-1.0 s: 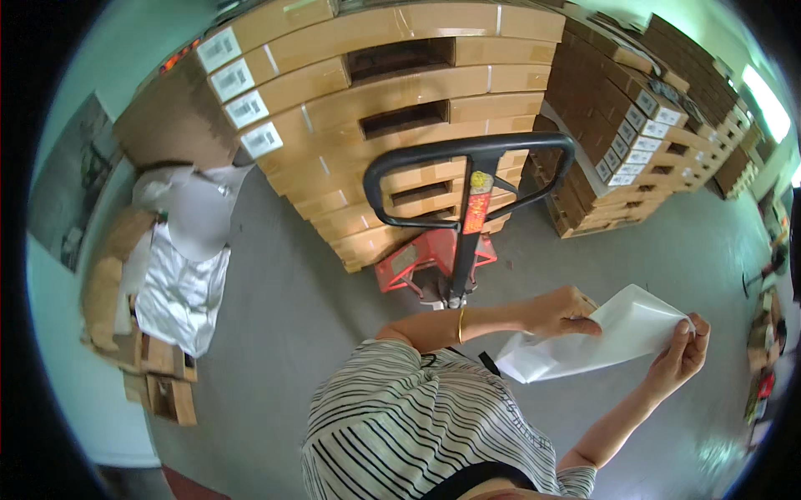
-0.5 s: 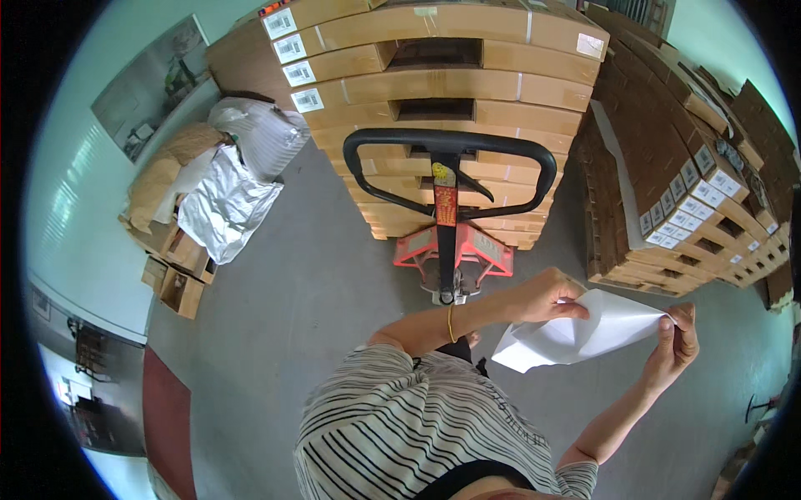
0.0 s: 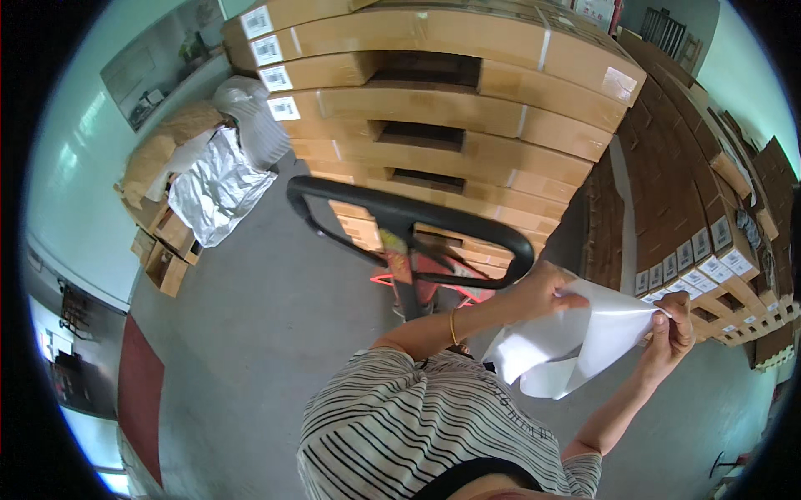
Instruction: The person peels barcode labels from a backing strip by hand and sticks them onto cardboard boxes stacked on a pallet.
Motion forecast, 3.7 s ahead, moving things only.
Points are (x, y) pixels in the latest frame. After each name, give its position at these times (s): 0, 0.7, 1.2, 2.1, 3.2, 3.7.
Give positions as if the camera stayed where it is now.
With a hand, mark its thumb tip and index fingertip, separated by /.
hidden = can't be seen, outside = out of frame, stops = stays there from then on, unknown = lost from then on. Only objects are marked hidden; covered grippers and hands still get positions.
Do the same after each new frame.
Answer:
white label backing strip: (576, 339) (596, 260) (614, 231) (599, 175) (591, 173) (620, 178)
white barcode label: hidden (639, 211) (650, 185) (598, 105) (592, 105) (590, 103)
left hand: (581, 307)/(572, 296) (602, 235)/(604, 219) (607, 203)/(615, 189) (578, 165)/(593, 161) (582, 159)/(583, 159) (613, 180)/(616, 177)
right hand: (650, 317)/(654, 307) (623, 229)/(625, 219) (642, 198)/(643, 189) (592, 124)/(609, 118) (622, 132)/(631, 117) (628, 150)/(619, 132)

